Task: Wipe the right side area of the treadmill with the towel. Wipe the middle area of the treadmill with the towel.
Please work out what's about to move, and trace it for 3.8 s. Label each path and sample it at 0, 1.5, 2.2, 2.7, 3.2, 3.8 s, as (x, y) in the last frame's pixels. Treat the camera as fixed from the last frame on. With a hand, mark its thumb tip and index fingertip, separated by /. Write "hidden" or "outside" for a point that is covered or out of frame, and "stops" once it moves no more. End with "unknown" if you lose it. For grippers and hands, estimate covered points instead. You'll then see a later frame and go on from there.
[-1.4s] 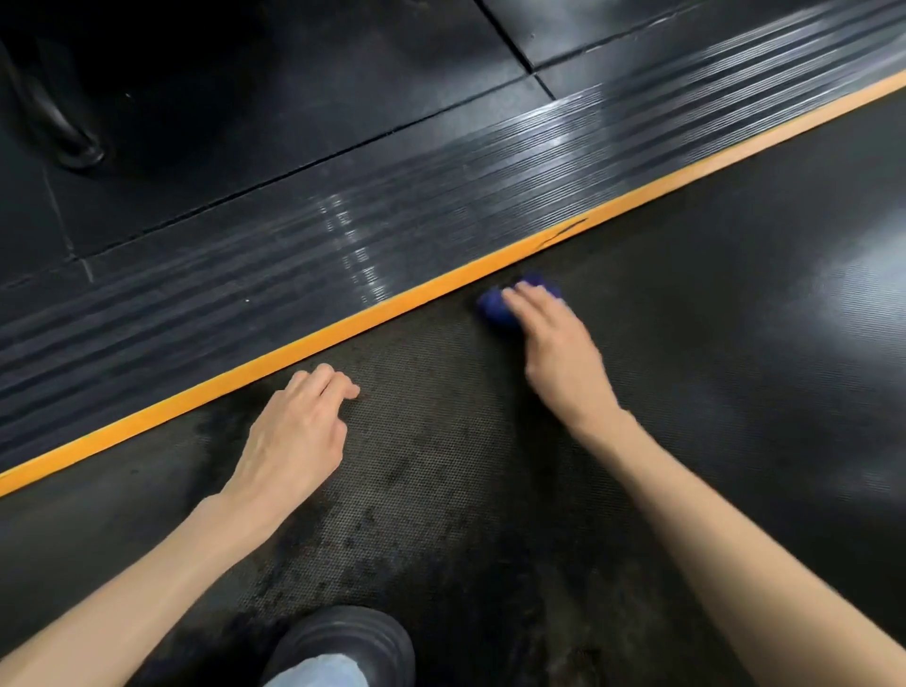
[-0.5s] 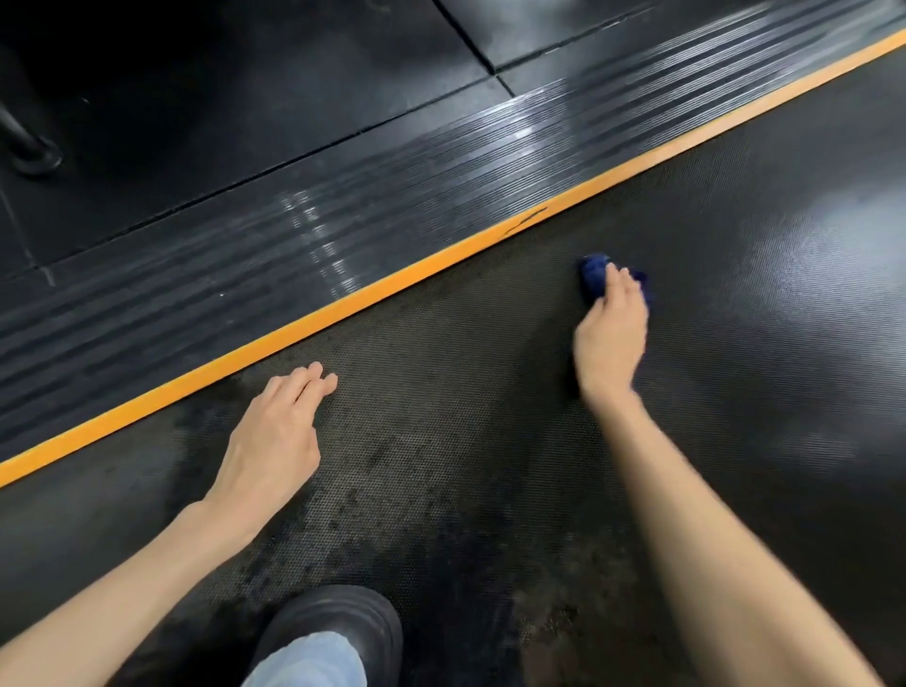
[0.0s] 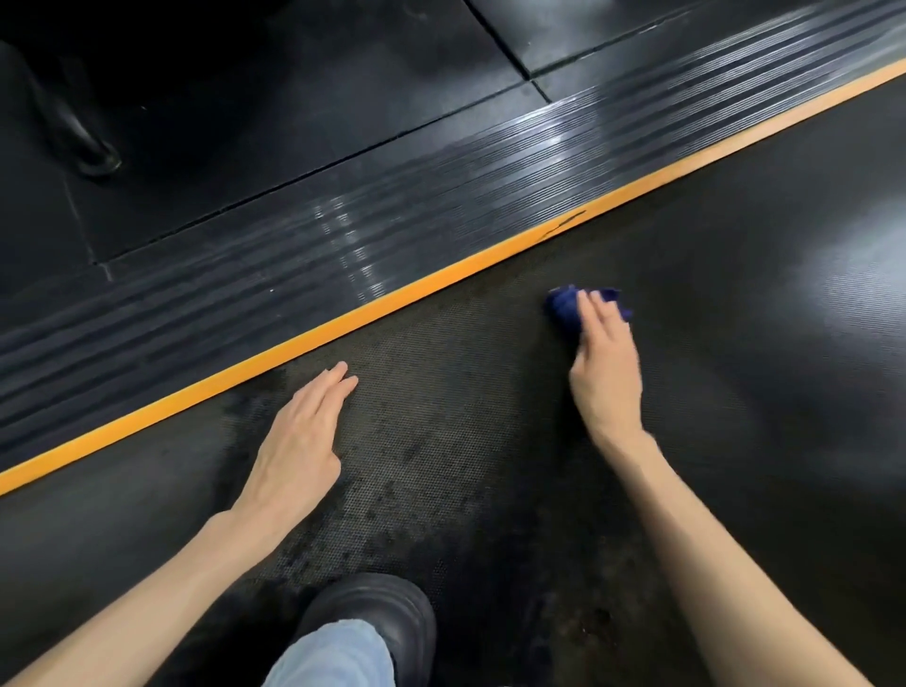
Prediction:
blue towel: (589, 314) (284, 451) (301, 445) (501, 383) (472, 482) (471, 528)
left hand: (314, 437)/(351, 368) (277, 504)/(267, 430) (290, 479)/(288, 407) (512, 356)/(531, 320) (340, 383)/(380, 373) (366, 384)/(387, 349)
right hand: (588, 342)/(585, 299) (504, 369)/(504, 332) (510, 372)/(504, 334) (592, 351)/(603, 317) (448, 496)/(415, 466) (448, 552)/(416, 529)

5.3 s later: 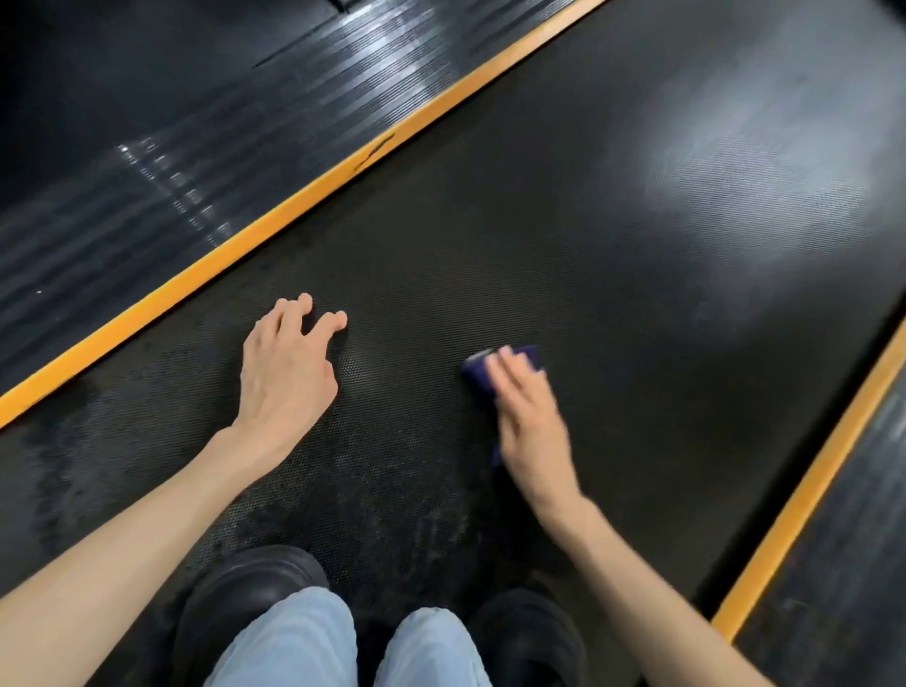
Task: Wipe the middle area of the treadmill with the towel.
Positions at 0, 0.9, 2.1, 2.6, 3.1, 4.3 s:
blue towel: (505, 385) (603, 388) (416, 235) (596, 390) (612, 415) (534, 354)
left hand: (312, 361)/(333, 313) (313, 363)/(331, 317) (230, 369)/(229, 314) (377, 371)/(403, 306) (385, 362)/(410, 305) (301, 365)/(321, 315)
right hand: (506, 397)/(495, 359) (601, 390)/(595, 357) (421, 231)/(414, 192) (599, 397)/(592, 354) (619, 430)/(620, 386) (534, 375)/(545, 324)

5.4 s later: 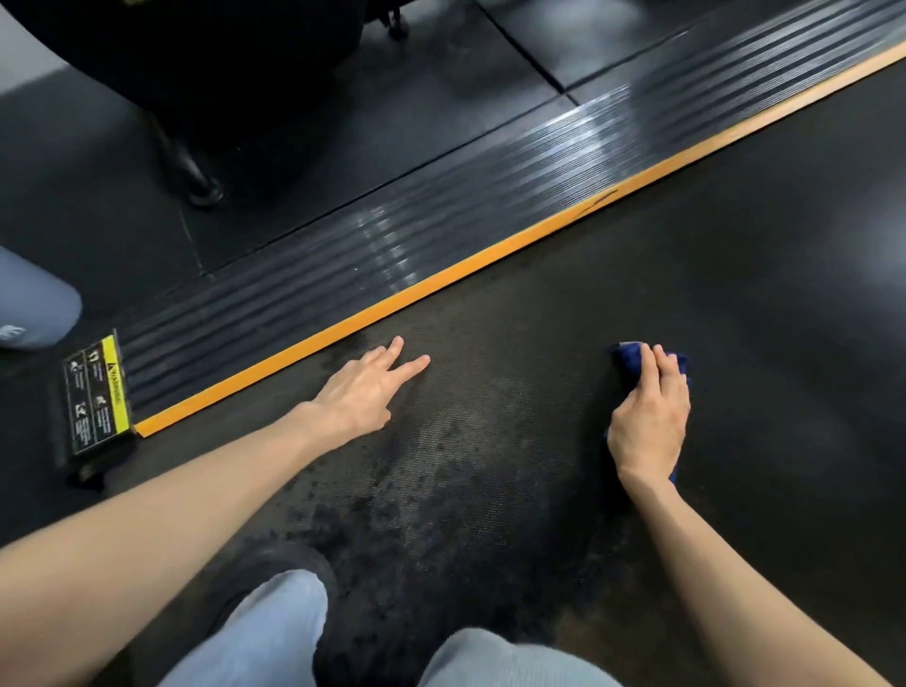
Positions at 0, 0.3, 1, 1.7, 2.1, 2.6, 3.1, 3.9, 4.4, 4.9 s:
blue towel: (650, 380) (635, 380) (531, 304) (400, 380) (487, 366) (525, 379) (532, 370) (389, 361) (422, 400) (444, 459)
left hand: (388, 411)/(426, 346) (367, 448)/(378, 353) (365, 452)/(364, 349) (364, 451)/(345, 356) (364, 453)/(345, 356) (366, 454)/(346, 357) (365, 453)/(344, 359) (343, 450)/(305, 369) (353, 446)/(329, 361) (394, 467)/(382, 376)
right hand: (647, 392)/(654, 350) (638, 398)/(645, 356) (515, 313)/(521, 283) (393, 410)/(367, 365) (482, 387)/(471, 342) (523, 405)/(516, 354) (515, 383)/(538, 348) (411, 391)/(376, 348) (453, 430)/(417, 388) (468, 481)/(431, 444)

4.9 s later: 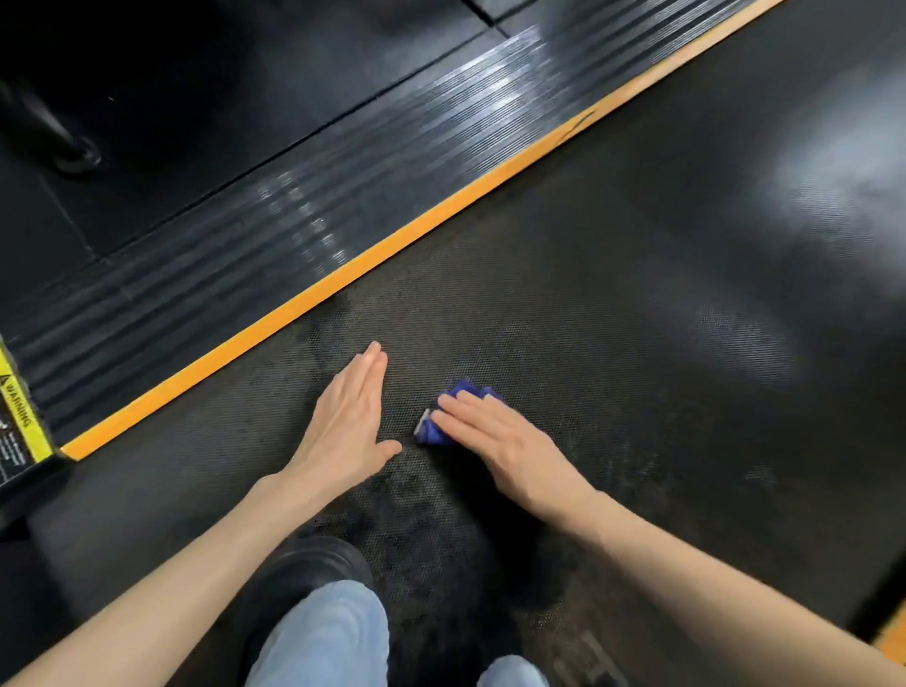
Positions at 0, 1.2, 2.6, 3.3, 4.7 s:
blue towel: (463, 416) (703, 384) (634, 465) (747, 480) (857, 453)
left hand: (412, 435)/(382, 338) (499, 426)/(501, 340) (524, 421)/(560, 348) (525, 418)/(555, 354) (588, 423)/(685, 376)
right hand: (492, 435)/(447, 403) (706, 410)/(717, 361) (619, 471)/(618, 459) (739, 470)/(748, 455) (848, 455)/(878, 430)

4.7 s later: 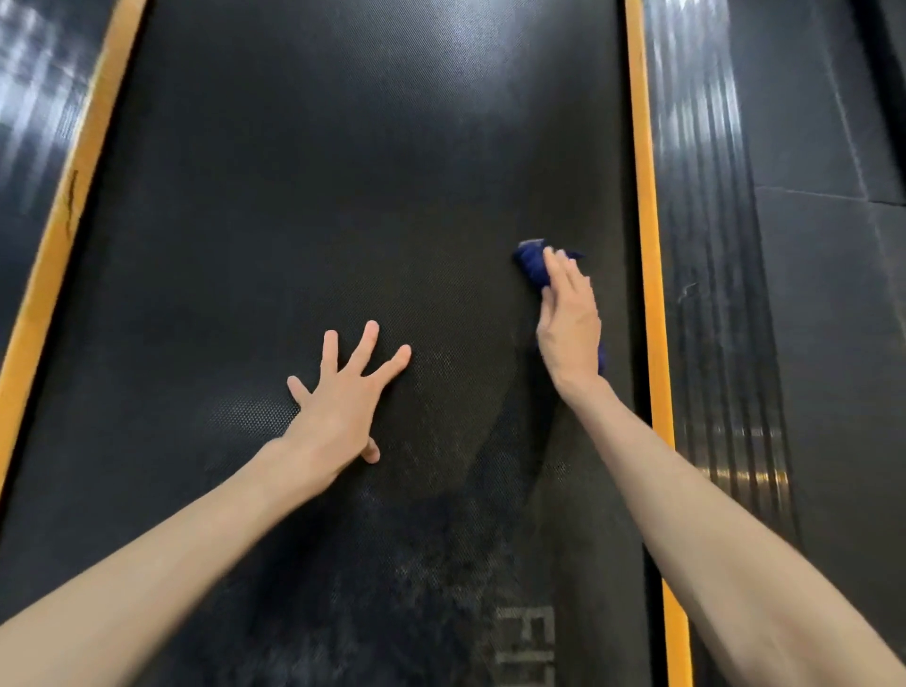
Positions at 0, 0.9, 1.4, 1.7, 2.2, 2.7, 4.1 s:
blue towel: (555, 283) (584, 446) (534, 558) (538, 564) (533, 555) (534, 559) (531, 613)
left hand: (368, 455)/(404, 342) (372, 458)/(407, 345) (370, 455)/(404, 344) (368, 454)/(401, 347) (368, 436)/(400, 342) (382, 434)/(407, 354) outside
right hand: (551, 291)/(554, 254) (603, 458)/(584, 419) (546, 583)/(521, 541) (548, 575)/(522, 536) (549, 577)/(522, 535) (551, 570)/(526, 533) (559, 635)/(558, 579)

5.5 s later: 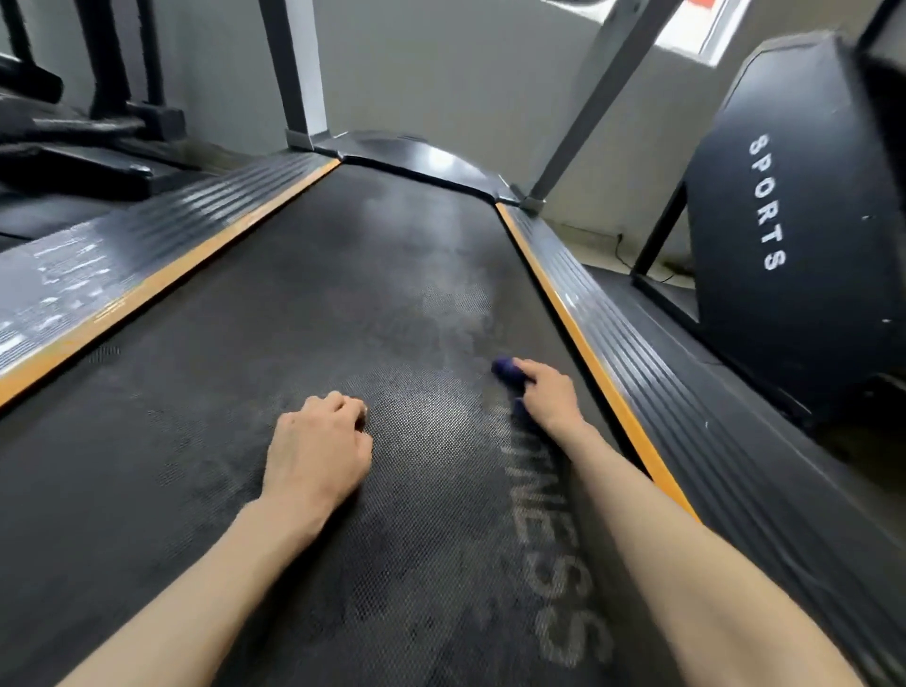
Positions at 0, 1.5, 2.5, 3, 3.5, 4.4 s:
blue towel: (515, 382) (435, 362) (563, 467) (571, 499) (544, 478) (535, 472)
left hand: (359, 421)/(362, 401) (370, 429)/(358, 428) (370, 424)/(355, 427) (358, 421)/(354, 404) (381, 459)/(395, 433) (388, 468)/(396, 437)
right hand: (524, 393)/(508, 360) (453, 369)/(423, 341) (579, 463)/(546, 434) (592, 503)/(556, 462) (567, 489)/(533, 447) (561, 473)/(520, 443)

